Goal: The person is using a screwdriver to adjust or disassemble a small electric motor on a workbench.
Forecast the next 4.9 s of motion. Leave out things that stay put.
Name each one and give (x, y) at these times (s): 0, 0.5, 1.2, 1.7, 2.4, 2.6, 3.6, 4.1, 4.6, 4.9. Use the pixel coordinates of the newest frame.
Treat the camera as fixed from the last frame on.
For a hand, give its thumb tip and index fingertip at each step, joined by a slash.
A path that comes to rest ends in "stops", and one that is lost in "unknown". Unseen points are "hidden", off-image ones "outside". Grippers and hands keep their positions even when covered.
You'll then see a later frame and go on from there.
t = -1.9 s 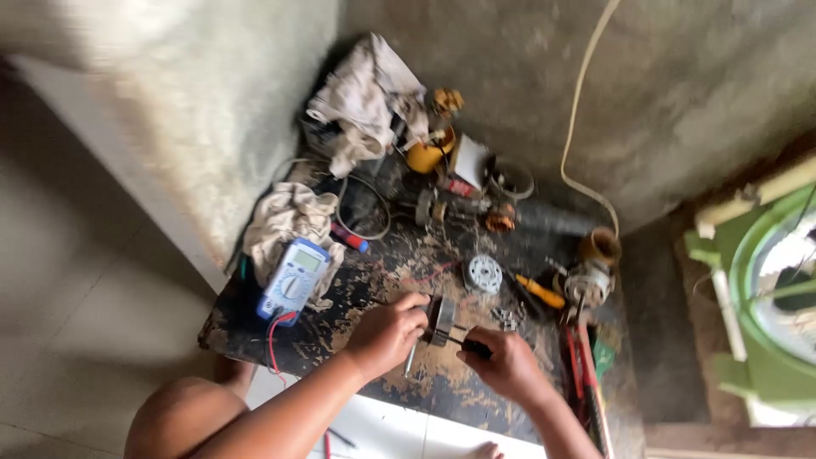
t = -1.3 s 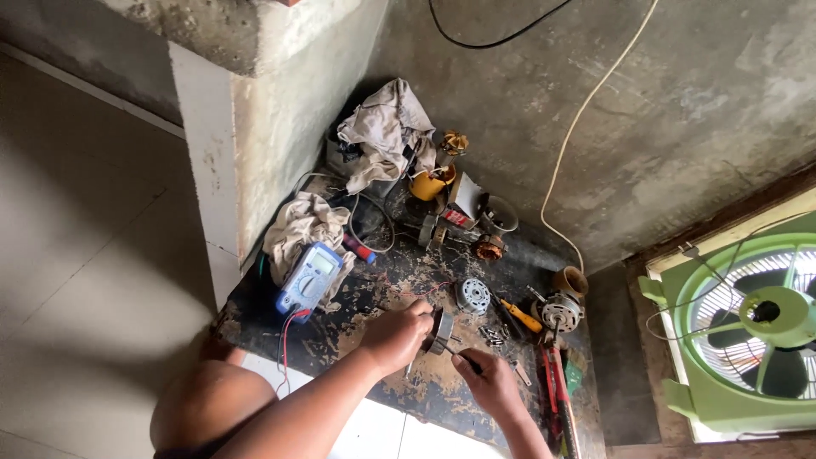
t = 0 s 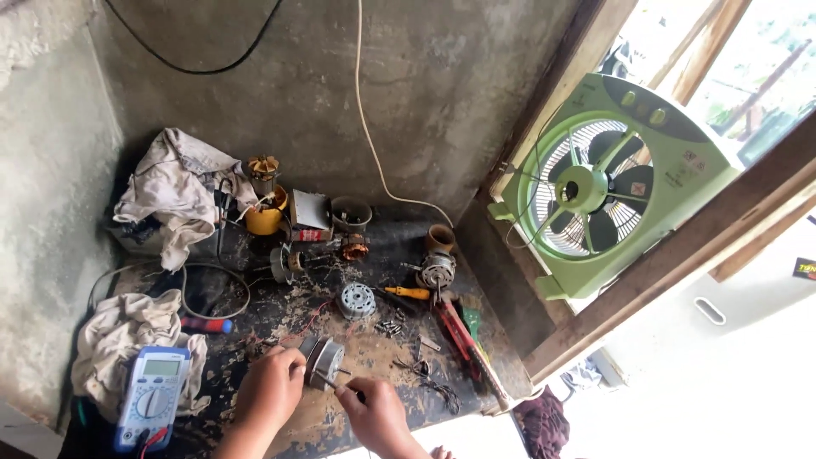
small silver electric motor: (321, 362) (323, 362) (323, 362) (322, 362) (324, 362) (324, 362) (325, 362) (329, 353) (337, 327) (304, 354)
black-handled screwdriver: (347, 391) (341, 390) (348, 387) (351, 387) (346, 388) (346, 389) (346, 389) (372, 394) stops
left hand: (298, 369)/(304, 372) (292, 364)/(300, 373) (294, 364)/(298, 383) (290, 365)/(297, 382) (295, 369)/(301, 375) (293, 367)/(300, 380) (297, 364)/(299, 383) (350, 366)/(325, 330) (339, 337)/(331, 301) (299, 366)/(290, 321)
right hand: (338, 390)/(343, 404) (338, 384)/(344, 411) (337, 389)/(342, 395) (335, 390)/(341, 395) (337, 391)/(343, 397) (336, 395)/(344, 393) (335, 391)/(344, 399) (364, 399)/(376, 399) stops

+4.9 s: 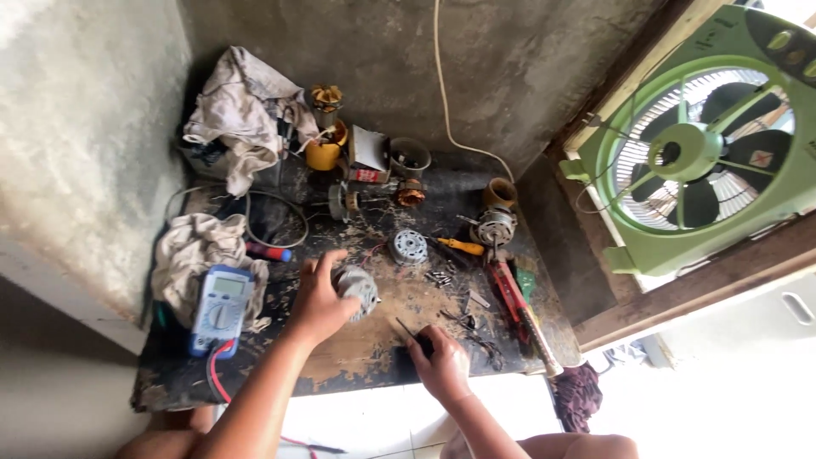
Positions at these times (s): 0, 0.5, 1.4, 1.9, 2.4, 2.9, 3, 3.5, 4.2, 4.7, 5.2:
small silver electric motor: (356, 291) (343, 313) (339, 316) (344, 314) (346, 318) (351, 312) (353, 307) (345, 308) (334, 308) (343, 310) (357, 322)
black-handled screwdriver: (417, 338) (401, 298) (373, 328) (419, 320) (429, 279) (440, 272) (445, 272) (446, 277) stops
left hand: (351, 301)/(344, 257) (352, 333)/(339, 290) (347, 329)/(335, 306) (353, 323)/(344, 308) (348, 308)/(344, 305) (351, 307)/(347, 303) (349, 305)/(349, 298) (351, 306)/(351, 291) (365, 298)/(362, 296) (376, 292)/(372, 284) (354, 299)/(354, 298)
right hand: (411, 341)/(420, 342) (396, 310)/(394, 298) (371, 338)/(378, 342) (408, 329)/(414, 314) (422, 287)/(432, 277) (432, 280)/(439, 271) (439, 284)/(443, 270) (437, 280)/(442, 281) (428, 281)/(436, 279) (430, 281)/(440, 281) (433, 286)/(441, 284)

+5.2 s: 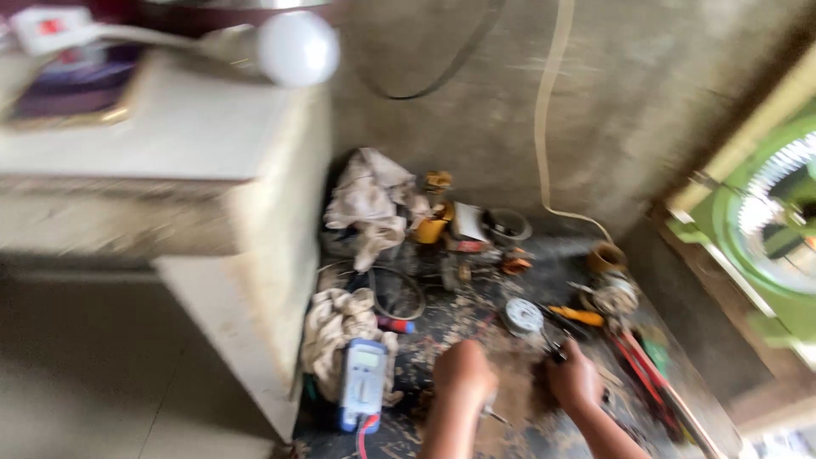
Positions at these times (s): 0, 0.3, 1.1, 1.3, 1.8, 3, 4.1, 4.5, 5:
small silver electric motor: (486, 402) (479, 409) (489, 388) (488, 387) (486, 378) (499, 391) (480, 378) stops
black-handled screwdriver: (556, 351) (549, 357) (541, 381) (521, 377) (521, 374) (534, 392) (558, 393) (559, 393) (552, 401)
left hand: (481, 377)/(479, 375) (471, 386)/(468, 391) (490, 371)/(482, 363) (489, 375)/(484, 361) (486, 371)/(488, 356) (512, 395)/(515, 386) (526, 377)/(528, 406) (534, 376)/(526, 405) (527, 384)/(520, 404)
right hand: (550, 360)/(558, 358) (541, 361)/(556, 365) (526, 395)/(526, 385) (511, 386)/(510, 377) (503, 382)/(506, 377) (515, 392)/(514, 392) (531, 400)/(536, 397) (532, 400)/(537, 399) (528, 407)/(533, 404)

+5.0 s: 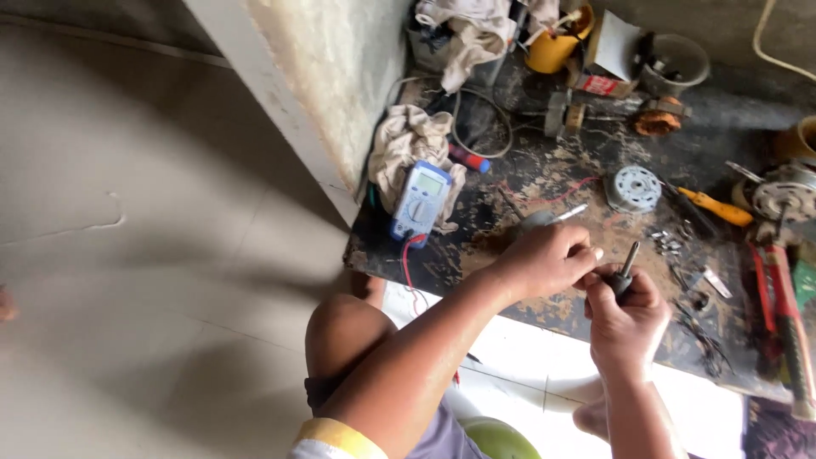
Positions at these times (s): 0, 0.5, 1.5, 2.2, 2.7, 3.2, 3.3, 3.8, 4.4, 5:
small silver electric motor: (541, 227) (549, 236) (579, 225) (560, 240) (553, 243) (549, 243) (547, 245) (547, 246) (548, 248) (553, 258)
black-handled screwdriver: (622, 278) (572, 267) (643, 271) (600, 237) (598, 233) (600, 234) (599, 231) (582, 244) (555, 267) (546, 285)
left hand: (599, 249)/(579, 268) (549, 264)/(528, 275) (629, 244)/(605, 268) (568, 213)/(559, 219) (560, 218)/(559, 219) (558, 219)/(559, 220) (558, 218)/(559, 221) (550, 219)/(552, 217) (539, 243)/(542, 238) (530, 248)/(534, 243)
right hand: (589, 275)/(597, 274) (546, 271)/(554, 277) (619, 264)/(620, 265) (573, 238)/(581, 239) (568, 236)/(573, 239) (570, 239)/(575, 236) (569, 238)/(573, 236) (561, 241)/(562, 234) (537, 272)/(554, 248) (540, 291)/(551, 261)

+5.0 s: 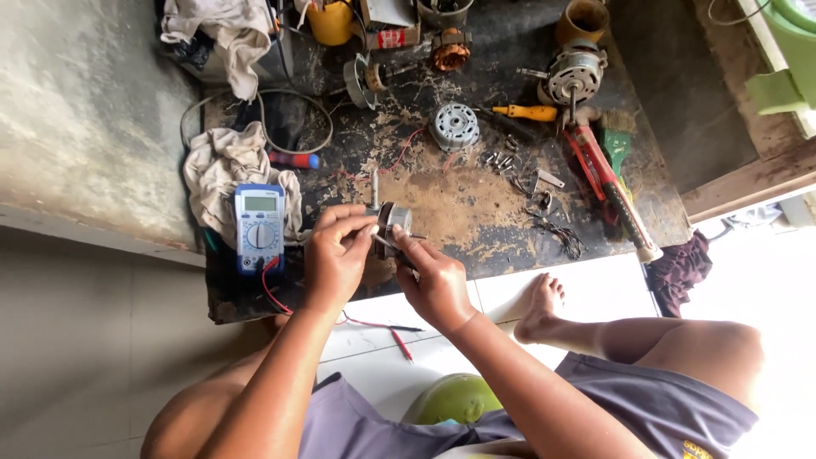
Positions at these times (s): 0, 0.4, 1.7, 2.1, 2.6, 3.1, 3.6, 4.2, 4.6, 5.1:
black-handled screwdriver: (400, 255) (390, 267) (420, 246) (420, 251) (442, 261) (438, 259) (432, 257) stops
left hand: (373, 227)/(375, 221) (363, 250)/(360, 245) (387, 243)/(386, 239) (393, 240)/(391, 236) (378, 241)/(380, 228) (378, 240)/(374, 235) (381, 240)/(382, 232) (376, 239)/(377, 236) (378, 239)/(380, 232) (378, 233)/(380, 230)
right hand: (400, 262)/(393, 232) (390, 271)/(379, 251) (412, 248)/(413, 238) (409, 251)/(410, 242) (435, 269)/(436, 252) (430, 265)/(429, 250) (432, 266)/(427, 250) (425, 265)/(422, 250) (424, 266)/(421, 251) (426, 262)/(430, 255)

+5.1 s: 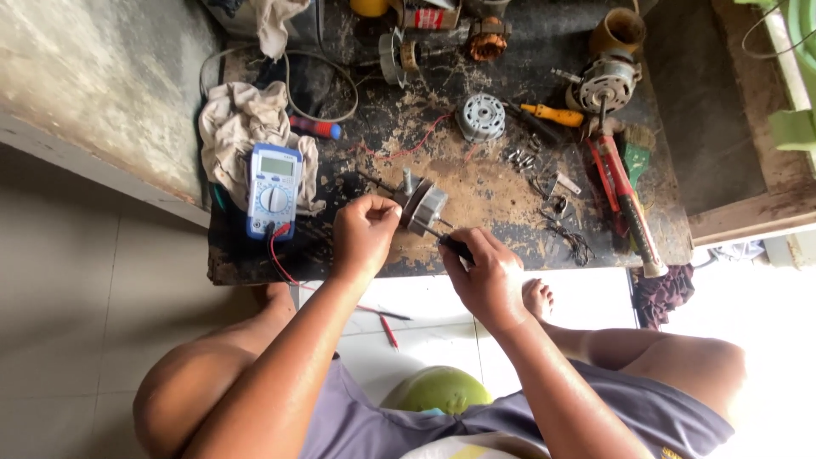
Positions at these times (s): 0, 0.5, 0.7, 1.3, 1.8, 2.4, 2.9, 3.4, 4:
right hand: (444, 246)/(450, 239) (446, 241)/(449, 235) (443, 245)/(446, 237) (452, 238)/(448, 256) (440, 247)/(451, 234) (447, 237)/(445, 261) (440, 246)/(447, 251) (445, 245)/(446, 240) (444, 249)/(447, 237)

